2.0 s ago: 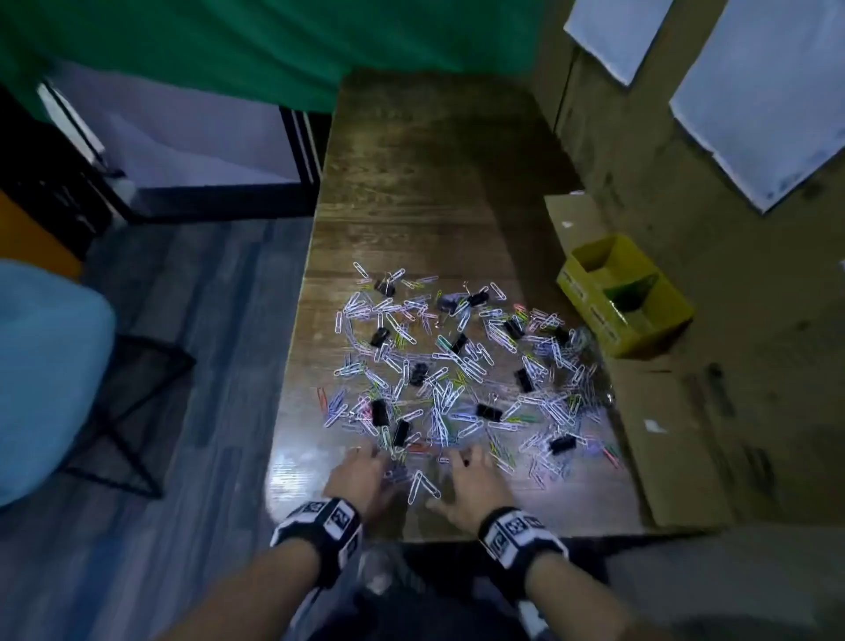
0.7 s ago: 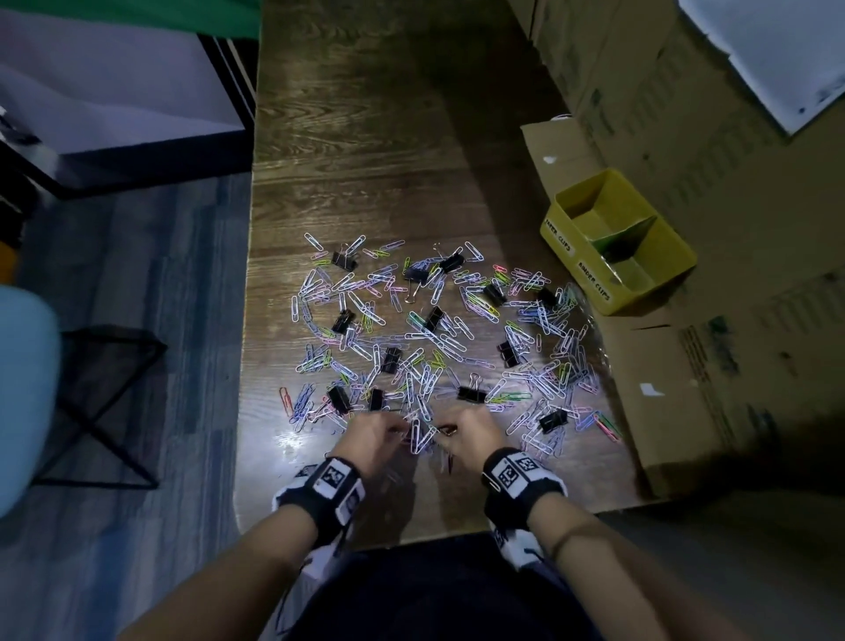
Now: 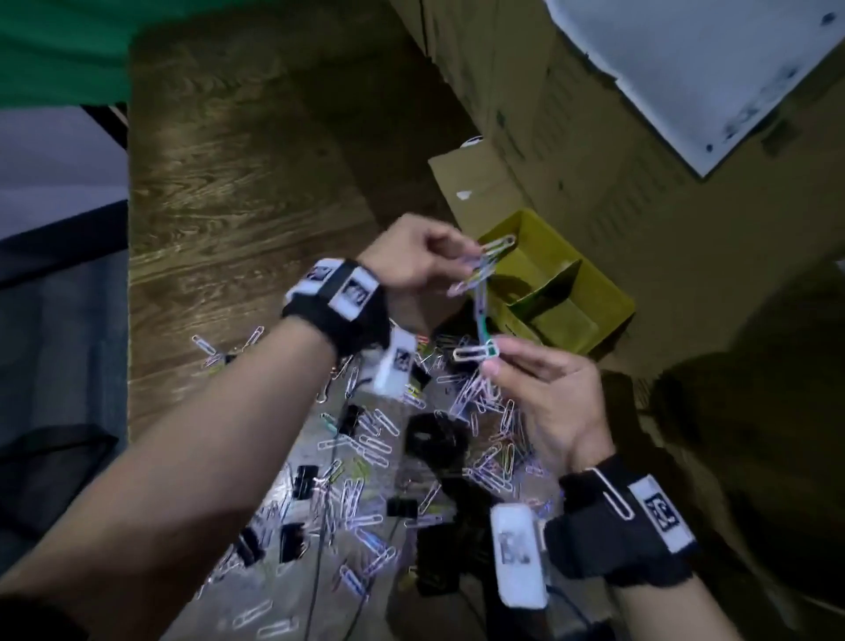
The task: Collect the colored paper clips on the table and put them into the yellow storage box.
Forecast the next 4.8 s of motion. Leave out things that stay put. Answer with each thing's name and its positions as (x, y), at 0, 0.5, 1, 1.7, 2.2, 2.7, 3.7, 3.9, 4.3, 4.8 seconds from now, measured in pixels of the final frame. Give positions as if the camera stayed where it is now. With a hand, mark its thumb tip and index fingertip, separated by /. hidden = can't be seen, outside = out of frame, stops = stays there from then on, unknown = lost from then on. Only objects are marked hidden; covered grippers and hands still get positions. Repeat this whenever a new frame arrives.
black binder clip: (500, 525) (500, 525) (500, 525) (494, 519) (572, 424) (581, 424) stops
black binder clip: (401, 508) (401, 508) (401, 508) (401, 508) (391, 480) (384, 485) stops
black binder clip: (442, 446) (442, 446) (442, 446) (404, 407) (395, 418) stops
bunch of colored paper clips: (479, 267) (508, 274) hidden hidden hidden hidden hidden hidden hidden hidden
bunch of colored paper clips: (477, 349) (533, 221) (480, 304) (485, 306) hidden hidden hidden hidden hidden hidden
bunch of colored paper clips: hidden hidden hidden hidden hidden hidden (431, 505) (427, 493) (414, 479) (458, 304)
bunch of colored paper clips: hidden hidden hidden hidden hidden hidden (467, 511) (477, 499) (492, 459) (527, 386)
left hand: (466, 280)/(473, 262) (507, 297)/(500, 293) (444, 364)/(462, 353) (397, 435)/(409, 424) (378, 513)/(396, 497) (435, 586)/(441, 563) (428, 508)/(440, 487) (420, 510)/(424, 491) (404, 489)/(412, 474) (444, 316)/(453, 296)
right hand: (487, 374)/(494, 346) (534, 222)/(545, 208) (477, 281)/(480, 265) (487, 529)/(475, 522) (586, 437)/(571, 430) (510, 556)/(538, 509) (471, 525)/(465, 496) (475, 518)/(468, 489) (481, 476)/(482, 448) (514, 407)/(525, 371)

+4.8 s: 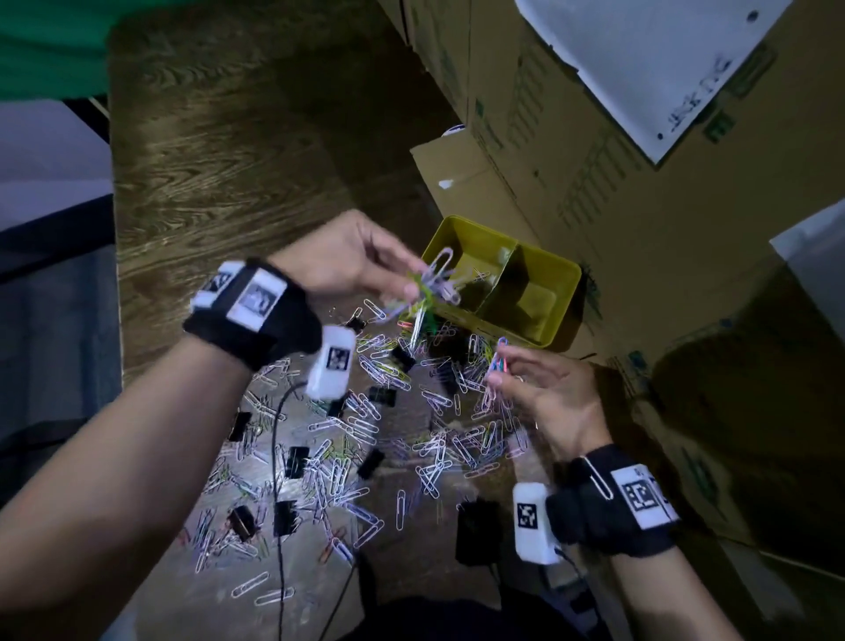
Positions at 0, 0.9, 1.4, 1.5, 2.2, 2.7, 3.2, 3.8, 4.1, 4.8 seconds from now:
bunch of colored paper clips: (498, 362) (460, 275) hidden hidden hidden hidden hidden hidden hidden hidden
bunch of colored paper clips: hidden hidden hidden hidden hidden (453, 425) (435, 423) (402, 383) (446, 260) hidden
bunch of colored paper clips: hidden hidden hidden hidden hidden (475, 435) (462, 434) (478, 397) (489, 334) (455, 272)
left hand: (416, 298)/(427, 280) (449, 337)/(445, 331) (447, 363)/(463, 342) (441, 364)/(453, 354) (431, 369)/(463, 326) (430, 440)/(463, 406) (430, 433)/(442, 415) (402, 387)/(410, 364) (444, 262)/(445, 245) (436, 344)/(457, 347)
right hand: (486, 382)/(496, 349) (460, 274)/(451, 261) (478, 316)/(467, 297) (483, 311)/(470, 287) (465, 401)/(466, 363) (462, 460)/(490, 406) (472, 438)/(463, 418) (477, 408)/(482, 386) (490, 347)/(500, 322) (457, 267)/(456, 254)

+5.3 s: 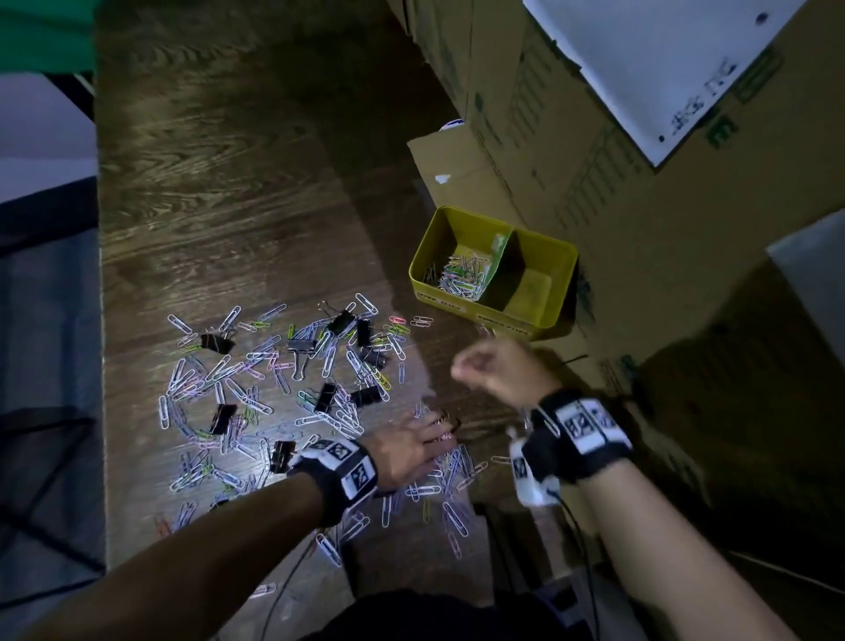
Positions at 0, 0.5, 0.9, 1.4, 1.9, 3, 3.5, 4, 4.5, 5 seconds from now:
bunch of colored paper clips: hidden hidden (414, 442) (410, 357) (456, 264) hidden hidden hidden hidden hidden
bunch of colored paper clips: hidden hidden (447, 451) (463, 408) (483, 247) hidden hidden hidden hidden hidden
bunch of colored paper clips: hidden hidden hidden hidden hidden hidden (424, 473) (411, 461) (396, 420) (459, 256)
bunch of colored paper clips: hidden hidden hidden hidden hidden hidden (442, 484) (440, 467) (469, 421) (499, 265)
left hand: (431, 463)/(458, 435) (424, 459)/(437, 423) (412, 441)/(417, 426) (410, 365)/(417, 351) (460, 267)/(458, 264) (391, 557)/(397, 549) (411, 491)/(429, 452) (403, 460)/(411, 446) (387, 419)/(390, 405) (449, 256)/(454, 244)
right hand: (450, 378)/(452, 371) (439, 498)/(452, 444) (454, 470)/(446, 437) (457, 431)/(460, 394) (473, 265)/(479, 229) (447, 559)/(469, 538) (424, 514)/(463, 455) (440, 480)/(434, 445) (465, 434)/(468, 397) (488, 281)/(501, 239)

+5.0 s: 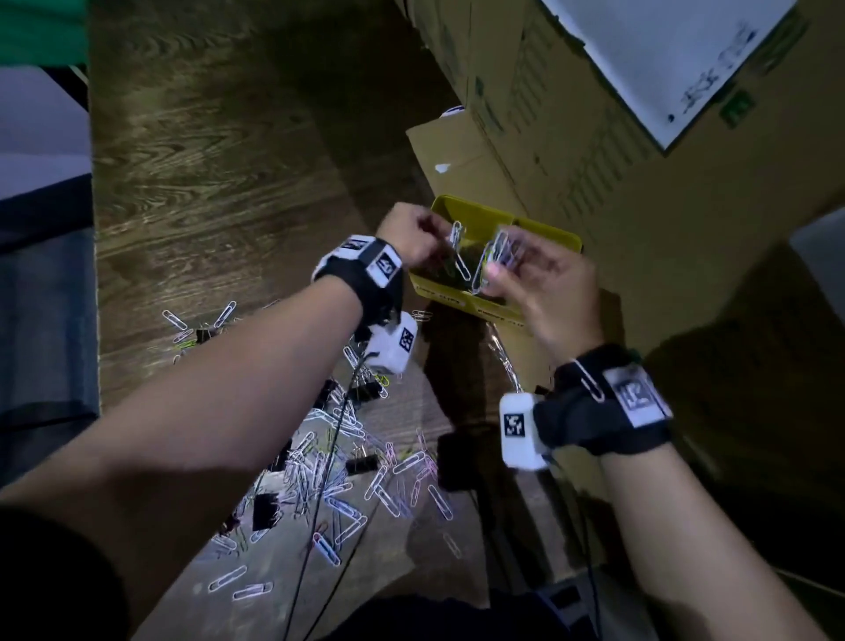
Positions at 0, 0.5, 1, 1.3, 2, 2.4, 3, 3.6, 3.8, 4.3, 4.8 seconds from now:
bunch of colored paper clips: (496, 258) (444, 267) hidden hidden hidden hidden hidden hidden hidden hidden hidden
bunch of colored paper clips: hidden hidden hidden hidden hidden (380, 496) (391, 481) (377, 482) (365, 479) (425, 288) (448, 266)
bunch of colored paper clips: hidden hidden hidden hidden hidden (419, 484) (404, 493) (410, 478) (421, 469) (465, 354) (478, 233)
left hand: (447, 248)/(452, 236) (408, 327)/(416, 325) (353, 453)/(354, 457) (323, 564)/(331, 547) (267, 634)/outside (353, 527)/(356, 538) (381, 500)/(407, 452) (361, 479)/(380, 470) (358, 478)/(370, 466) (421, 297)/(428, 278) (420, 276)/(443, 273)
right hand: (485, 275)/(499, 230) (446, 268)/(436, 246) (425, 419)/(419, 418) (448, 567)/(459, 574) (419, 529)/(415, 527) (404, 529)/(429, 460) (385, 517)/(419, 449) (408, 487)/(407, 466) (413, 483)/(415, 462) (449, 365)/(449, 341) (464, 242)/(465, 225)

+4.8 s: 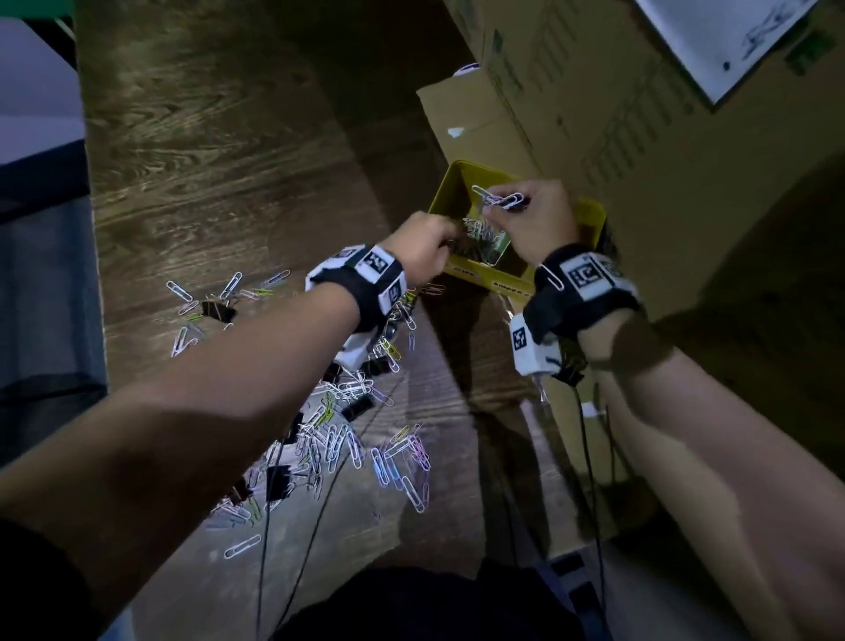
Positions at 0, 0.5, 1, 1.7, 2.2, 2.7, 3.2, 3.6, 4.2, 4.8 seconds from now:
bunch of colored paper clips: (499, 200) (464, 239) hidden hidden hidden hidden hidden hidden hidden hidden
bunch of colored paper clips: hidden hidden (393, 480) (391, 473) (389, 473) (394, 355) (468, 226) hidden hidden hidden
bunch of colored paper clips: hidden hidden (413, 481) (401, 473) (417, 472) (469, 354) (525, 180) (469, 228) hidden hidden
left hand: (436, 245)/(459, 242) (383, 415)/(408, 412) (357, 502)/(398, 465) (375, 505)/(382, 484) (371, 471)/(377, 467) (396, 363)/(398, 355) (467, 232)/(458, 221) (442, 242)/(452, 240) (391, 498)/(400, 474) (388, 470)/(395, 450)
right hand: (483, 209)/(485, 191) (443, 246)/(442, 226) (405, 533)/(414, 432) (414, 482)/(407, 460) (417, 476)/(415, 471) (470, 366)/(476, 339) (526, 183)/(531, 162) (466, 226)/(465, 202) (399, 510)/(420, 467) (416, 487)/(405, 477)

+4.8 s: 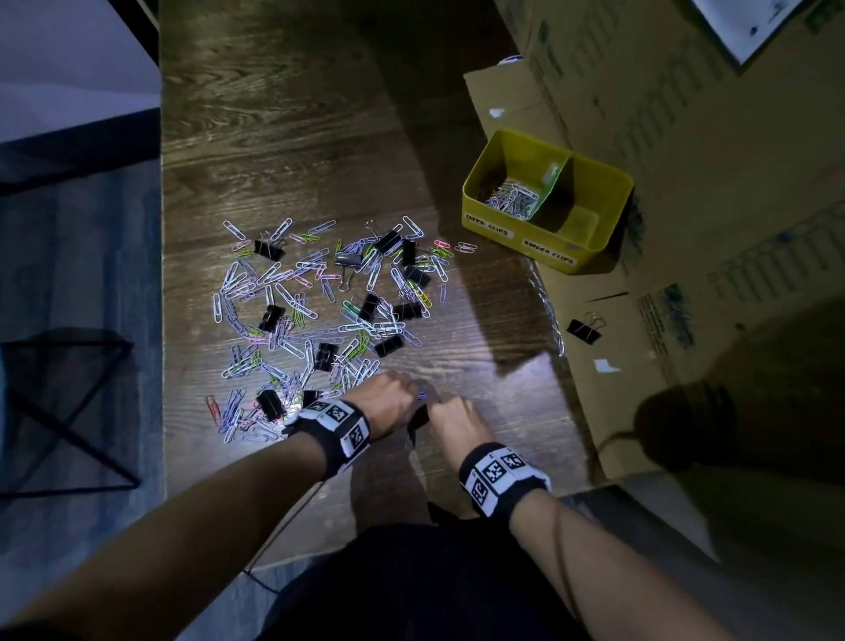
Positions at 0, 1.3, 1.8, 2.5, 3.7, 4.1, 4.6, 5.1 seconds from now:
black binder clip: (271, 404) (271, 404) hidden hidden (251, 392) (213, 330) stops
black binder clip: (310, 398) (310, 398) (310, 398) (310, 398) (301, 409) (362, 309) (371, 311) hidden
black binder clip: (325, 357) (325, 357) (325, 357) (325, 357) (325, 357) (325, 357) (327, 349) (347, 332)
bunch of blue paper clips: (419, 395) (395, 420) (406, 298) (505, 166) hidden hidden hidden hidden
small bunch of paper clips: hidden (413, 425) (440, 358) (516, 172) hidden hidden hidden hidden
left hand: (414, 402)/(421, 387) (393, 415)/(394, 407) (418, 288)/(416, 289) (496, 169)/(511, 166) (269, 405)/(263, 374) (220, 343)/(222, 320) (268, 408)/(264, 371) (348, 440)/(350, 393)
right hand: (439, 419)/(429, 412) (414, 439)/(412, 435) (441, 365)/(435, 368) (522, 155)/(504, 160) (309, 414)/(300, 397) (362, 318)/(365, 299) (311, 383)/(293, 355) (365, 367)/(339, 334)

